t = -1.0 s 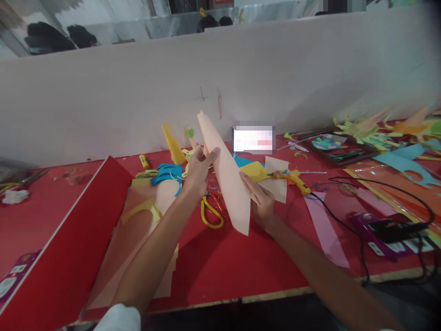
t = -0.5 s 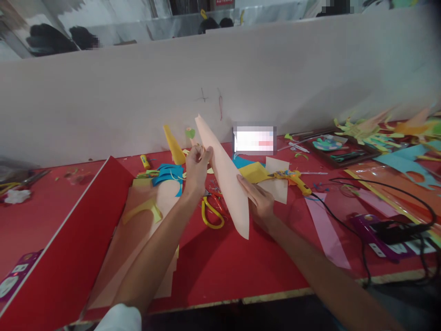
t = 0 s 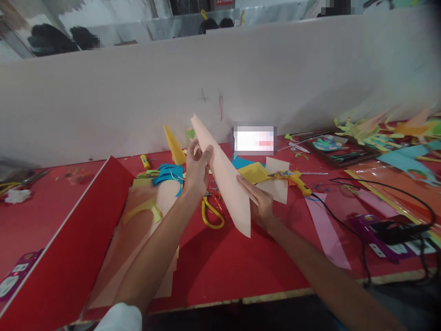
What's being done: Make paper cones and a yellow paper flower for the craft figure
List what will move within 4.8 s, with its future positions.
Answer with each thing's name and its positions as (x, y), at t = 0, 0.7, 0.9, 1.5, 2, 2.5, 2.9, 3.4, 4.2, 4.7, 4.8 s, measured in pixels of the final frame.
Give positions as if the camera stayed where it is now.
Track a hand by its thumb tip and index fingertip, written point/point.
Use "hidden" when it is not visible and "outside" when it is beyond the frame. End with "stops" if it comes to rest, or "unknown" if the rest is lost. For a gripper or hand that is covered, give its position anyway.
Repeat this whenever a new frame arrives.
peach paper sheet: (225, 177) (218, 188) (216, 186) (213, 187) (213, 179) (214, 187) (215, 183) (198, 173) (225, 183) (229, 175) (230, 182)
left hand: (213, 145)/(203, 141) (194, 136)/(187, 142) (199, 138)/(192, 142) (196, 136)/(188, 143) (213, 140)/(200, 146) (192, 137)/(183, 145) (206, 140)/(197, 150) (201, 136)/(193, 143) (220, 145)/(222, 157) (214, 142)/(210, 157) (213, 145)/(206, 159)
right hand: (244, 193)/(238, 177) (237, 202)/(236, 181) (239, 201)/(236, 182) (235, 199)/(226, 185) (241, 200)/(232, 187) (237, 200)/(232, 184) (240, 198)/(233, 186) (236, 195)/(224, 181) (239, 188)/(234, 170) (262, 174)/(243, 158) (265, 173)/(242, 159)

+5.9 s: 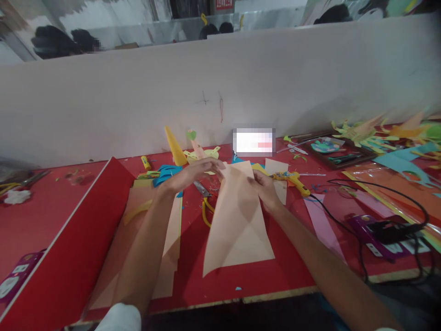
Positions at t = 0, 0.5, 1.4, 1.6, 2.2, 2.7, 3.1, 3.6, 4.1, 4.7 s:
peach paper sheet: (238, 218) (241, 226) (246, 231) (245, 233) (234, 239) (229, 241) (234, 243) (244, 245) (250, 242) (258, 243)
left hand: (217, 168)/(220, 173) (216, 176)/(215, 180) (225, 177)/(221, 179) (225, 177)/(223, 179) (226, 175)/(224, 173) (239, 178)/(237, 164) (240, 177)/(240, 167) (238, 174)/(238, 164) (237, 173)/(239, 162) (238, 175)/(242, 161)
right hand: (247, 177)/(244, 175) (246, 180)/(244, 177) (245, 183)/(237, 175) (245, 186)/(233, 178) (234, 189)/(228, 182) (240, 181)/(242, 194) (242, 185)/(249, 194) (248, 185)/(253, 191) (248, 186)/(248, 187) (251, 185)/(252, 185)

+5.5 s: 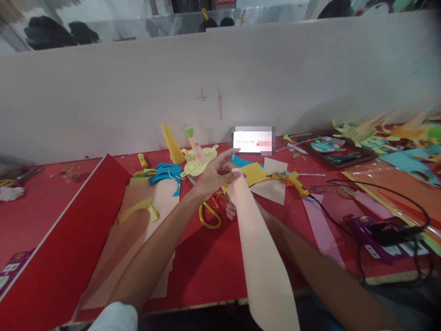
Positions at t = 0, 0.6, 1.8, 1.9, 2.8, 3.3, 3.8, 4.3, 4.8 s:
peach paper sheet: (260, 250) (245, 231) (231, 212) (230, 211) (216, 186) (217, 190) (215, 184) stops
left hand: (243, 175)/(241, 151) (228, 165)/(226, 146) (238, 160)/(226, 164) (231, 155)/(220, 160) (180, 134)/(178, 143) (192, 139)/(188, 145) (186, 138)/(180, 144) (195, 137)/(191, 145) (185, 133)/(180, 142)

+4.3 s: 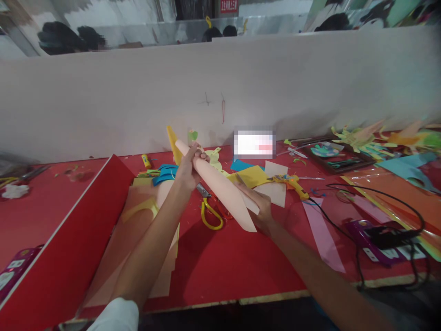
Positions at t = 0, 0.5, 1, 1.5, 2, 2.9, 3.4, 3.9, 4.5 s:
left hand: (201, 140)/(196, 147) (191, 135)/(185, 144) (197, 137)/(194, 143) (208, 143)/(201, 150) (212, 145)/(204, 152) (207, 143)/(199, 151) (206, 141)/(197, 149) (206, 142)/(197, 152) (210, 145)/(200, 152)
right hand: (241, 206)/(233, 184) (245, 197)/(236, 181) (244, 191)/(237, 182) (242, 200)/(237, 182) (241, 201)/(232, 190) (241, 201)/(237, 189) (240, 203)/(236, 192) (236, 204)/(232, 196) (241, 203)/(234, 193)

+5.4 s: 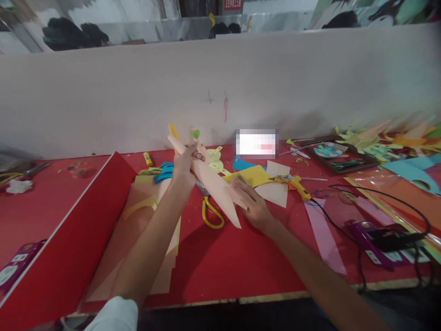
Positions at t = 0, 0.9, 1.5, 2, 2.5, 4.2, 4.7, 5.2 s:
peach paper sheet: (212, 182) (217, 189) (216, 187) (220, 186) (220, 187) (218, 196) (231, 209) (239, 199)
left hand: (201, 140)/(191, 148) (199, 137)/(190, 147) (201, 134)/(190, 145) (212, 141)/(201, 149) (214, 143)/(203, 149) (221, 147)/(210, 151) (242, 158)/(228, 165) (236, 156)/(230, 167)
right hand: (238, 199)/(233, 186) (241, 203)/(235, 187) (247, 200)/(238, 189) (246, 199)/(239, 189) (245, 199)/(238, 190) (239, 190)/(228, 187) (227, 196)/(223, 195) (236, 187)/(235, 188)

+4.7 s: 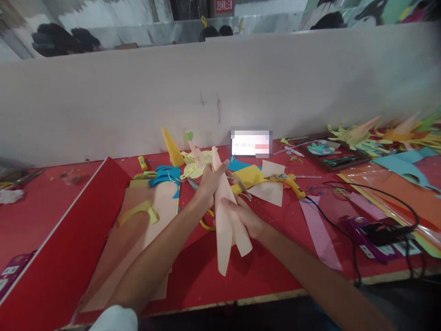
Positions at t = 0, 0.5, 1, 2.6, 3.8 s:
peach paper sheet: (226, 211) (234, 200) (234, 201) (233, 203) (228, 206)
left hand: (235, 159)/(222, 166) (229, 157)/(224, 168) (235, 163)/(229, 159) (224, 162)/(217, 170) (228, 156)/(230, 161)
right hand: (221, 198)/(218, 197) (230, 189)/(230, 190) (231, 190)/(230, 192) (231, 192)/(229, 179) (237, 186)/(219, 193)

